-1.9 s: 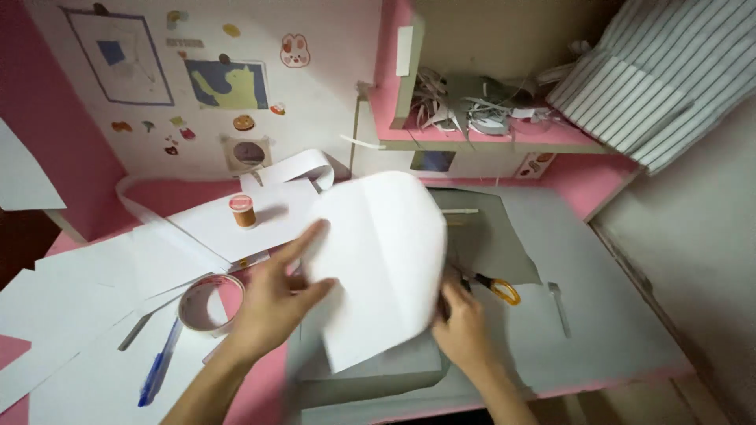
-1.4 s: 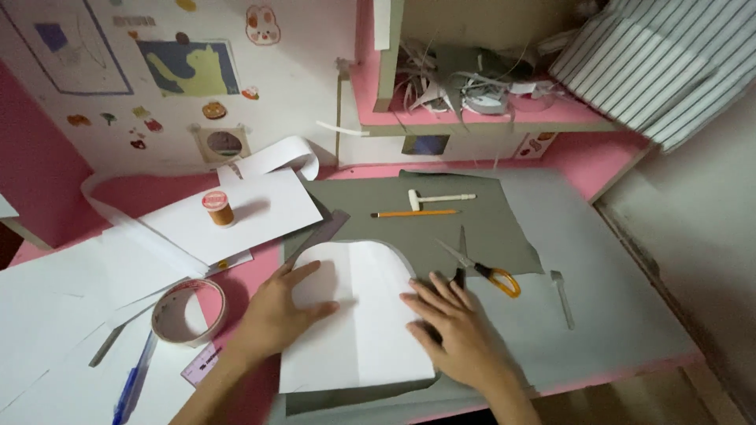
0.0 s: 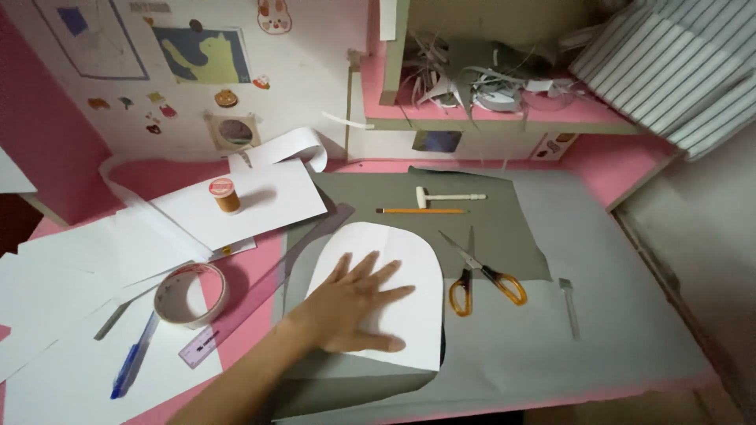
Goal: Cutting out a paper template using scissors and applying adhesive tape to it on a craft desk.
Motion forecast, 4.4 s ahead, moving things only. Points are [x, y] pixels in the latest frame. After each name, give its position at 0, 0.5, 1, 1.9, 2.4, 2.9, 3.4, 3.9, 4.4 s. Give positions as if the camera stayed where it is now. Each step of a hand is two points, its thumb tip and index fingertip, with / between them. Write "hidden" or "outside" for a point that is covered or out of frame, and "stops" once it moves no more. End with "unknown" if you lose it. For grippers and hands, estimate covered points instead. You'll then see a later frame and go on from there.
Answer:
white arch-shaped paper template: [380, 295] [354, 299] [352, 300] [344, 300] [342, 298] [341, 297] [340, 301] [347, 307] [359, 306]
left hand: [402, 347]/[415, 285] [384, 356]/[381, 287] [380, 355]/[381, 289] [319, 346]/[339, 295] [319, 340]/[338, 291] [317, 343]/[337, 289] [325, 296]/[333, 274] [330, 241]/[329, 233] [340, 247]/[341, 235]

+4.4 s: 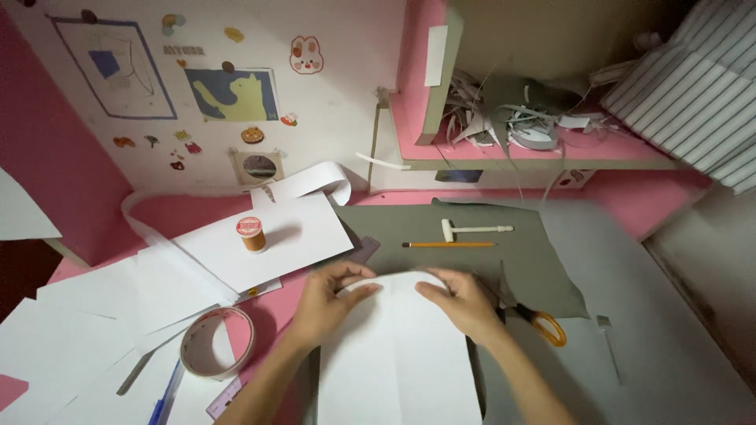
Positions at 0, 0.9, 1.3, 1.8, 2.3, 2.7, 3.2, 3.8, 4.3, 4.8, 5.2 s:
white arch-shaped paper template: [396, 354] [395, 352] [393, 352] [396, 352] [399, 348] [401, 337] [403, 332] [404, 330] [404, 330] [402, 331] [396, 334]
gray arch-shaped fabric piece: [396, 354] hidden hidden hidden hidden hidden hidden hidden hidden [352, 267] [364, 305]
left hand: [374, 291]/[375, 278] [370, 281]/[369, 271] [372, 279]/[369, 269] [368, 287]/[366, 272] [355, 282]/[356, 272] [361, 296]/[359, 276] [356, 298]/[357, 278] [358, 311]/[361, 278] [359, 313]/[359, 282] [356, 312]/[356, 288] [351, 310]/[360, 268]
right hand: [421, 288]/[425, 266] [421, 282]/[419, 271] [418, 283]/[414, 268] [428, 280]/[424, 269] [433, 276]/[429, 266] [444, 270]/[442, 260] [444, 269]/[442, 257] [447, 268]/[451, 254] [448, 268]/[453, 254] [446, 268]/[450, 255] [376, 363]/[372, 301]

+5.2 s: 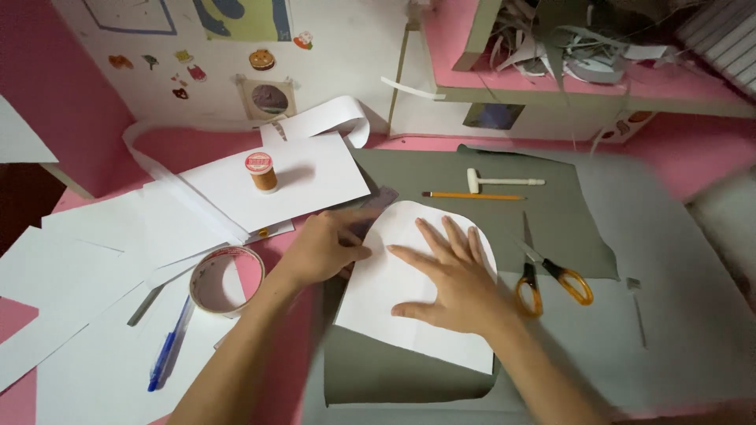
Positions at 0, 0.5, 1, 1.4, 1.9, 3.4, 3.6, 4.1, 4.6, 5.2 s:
white arch-shaped paper template: [416, 286] [418, 288] [408, 280] [430, 256] [399, 324] [401, 300] [401, 300] [411, 286] [414, 293] [405, 258]
gray arch-shaped fabric piece: [402, 245] [440, 298] [485, 363] stops
roll of adhesive tape: [227, 279] [227, 279] [227, 279] [227, 279] [245, 301] [415, 245] [328, 227] [291, 237] stops
narrow white tape strip: [411, 90] [411, 90] [411, 90] [411, 90] [411, 90] [411, 90] [411, 90] [411, 90] [427, 95] [445, 282]
left hand: [370, 258]/[381, 214] [370, 282]/[375, 229] [350, 263]/[355, 260] [314, 289]/[334, 282] [267, 341]/[278, 308] [403, 269]/[397, 216] [333, 229]/[340, 194] [392, 113]/[385, 72] [417, 105]/[418, 112] [442, 278]/[437, 286]
right hand: [394, 313]/[391, 250] [390, 316]/[392, 252] [433, 248]/[479, 187] [519, 252]/[499, 251] [461, 350]/[451, 283] [437, 231]/[425, 210] [431, 234]/[427, 212] [434, 245]/[410, 227] [456, 261]/[396, 242] [448, 242]/[448, 246]

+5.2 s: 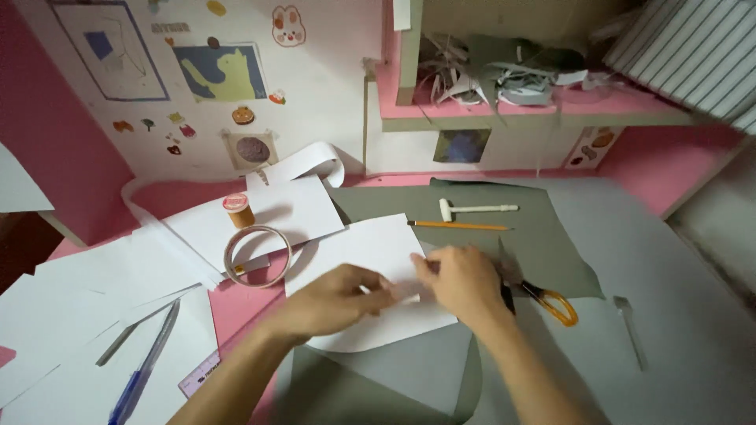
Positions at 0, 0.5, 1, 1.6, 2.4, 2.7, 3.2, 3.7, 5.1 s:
white arch-shaped paper template: [369, 281] [376, 292] [359, 299] [349, 303] [348, 300] [348, 300] [348, 300] [349, 300] [349, 309]
narrow white tape strip: [404, 300] [435, 339] [413, 357] [420, 371] [420, 377] [420, 377] [421, 376] [420, 376] [401, 377]
left hand: [396, 293]/[397, 304] [453, 328]/[443, 333] [415, 357]/[400, 363] [420, 370]/[409, 377] [418, 374]/[408, 382] [420, 374]/[411, 384] [420, 374]/[409, 383] [417, 374]/[408, 385] [379, 376]/[366, 384]
right hand: [416, 266]/[419, 271] [442, 293]/[415, 283] [440, 351]/[401, 292] [434, 360]/[397, 298] [430, 379]/[392, 296] [430, 378]/[389, 295] [429, 380]/[390, 297] stops

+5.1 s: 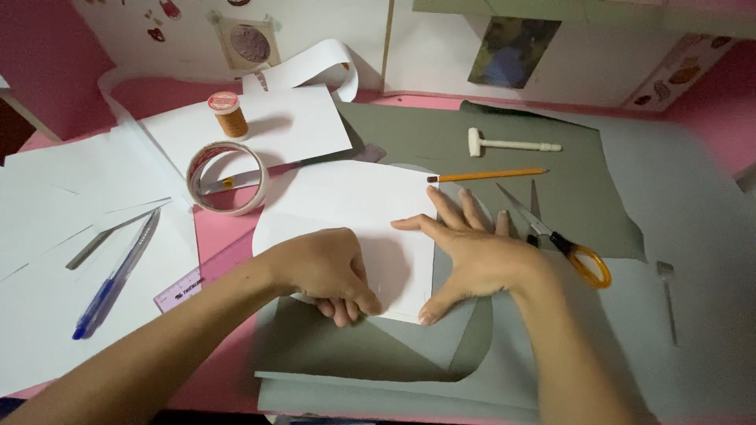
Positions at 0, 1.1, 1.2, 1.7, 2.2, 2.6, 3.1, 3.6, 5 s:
orange-handled scissors: [552, 241] [552, 241] [552, 241] [542, 235] [549, 243] [557, 245] [567, 264] [545, 227] [355, 228]
wide white tape piece: hidden hidden hidden outside outside outside outside outside [308, 163]
left hand: [375, 313]/[359, 319] [378, 314]/[365, 289] [344, 310]/[341, 289] [332, 201]/[332, 213] outside outside outside outside [289, 154]/[281, 124]
right hand: [427, 329]/[394, 227] [416, 334]/[396, 225] [411, 336]/[392, 227] [529, 257]/[545, 233] [542, 283]/[559, 233] [536, 270]/[582, 267] [562, 285]/[592, 283] [541, 264]/[561, 227] [351, 262]/[350, 227]

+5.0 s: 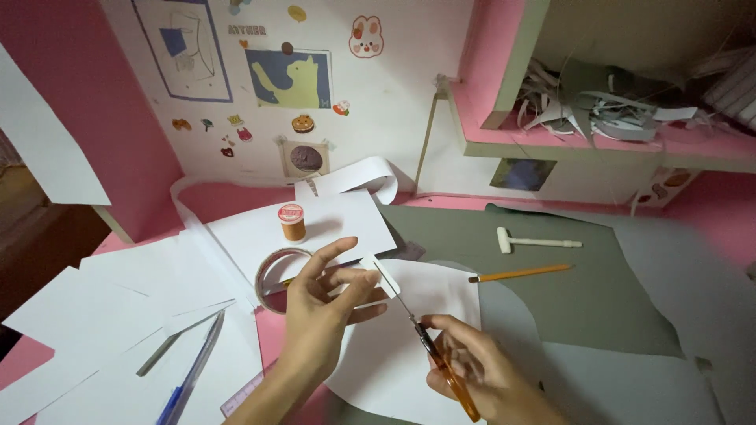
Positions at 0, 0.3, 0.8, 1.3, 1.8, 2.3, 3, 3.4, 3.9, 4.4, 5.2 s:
orange-handled scissors: [425, 336] [426, 336] [423, 336] [420, 338] [426, 347] [436, 348] [434, 350] [432, 348] [432, 346] [449, 316] [475, 307]
wide white tape piece: [380, 275] [381, 279] [379, 279] [376, 279] [382, 282] [376, 273] [404, 309] [404, 310] [404, 307] [329, 224] [406, 270]
left hand: [373, 273]/[357, 241] [374, 276]/[361, 247] [372, 275]/[360, 248] [370, 275]/[358, 249] [376, 278]/[365, 257] [369, 272]/[347, 257] [399, 297]/[362, 282] [399, 301]/[364, 278] [400, 302]/[368, 280] [378, 277]/[373, 250] [427, 331]/[432, 321]
right hand: [423, 372]/[413, 332] [425, 372]/[414, 325] [422, 373]/[414, 330] [421, 373]/[414, 336] [430, 373]/[410, 345] [426, 369]/[415, 344] [425, 369]/[410, 340] [421, 375]/[412, 331] [419, 373]/[411, 333] [463, 337]/[441, 299] [471, 332]/[464, 284]

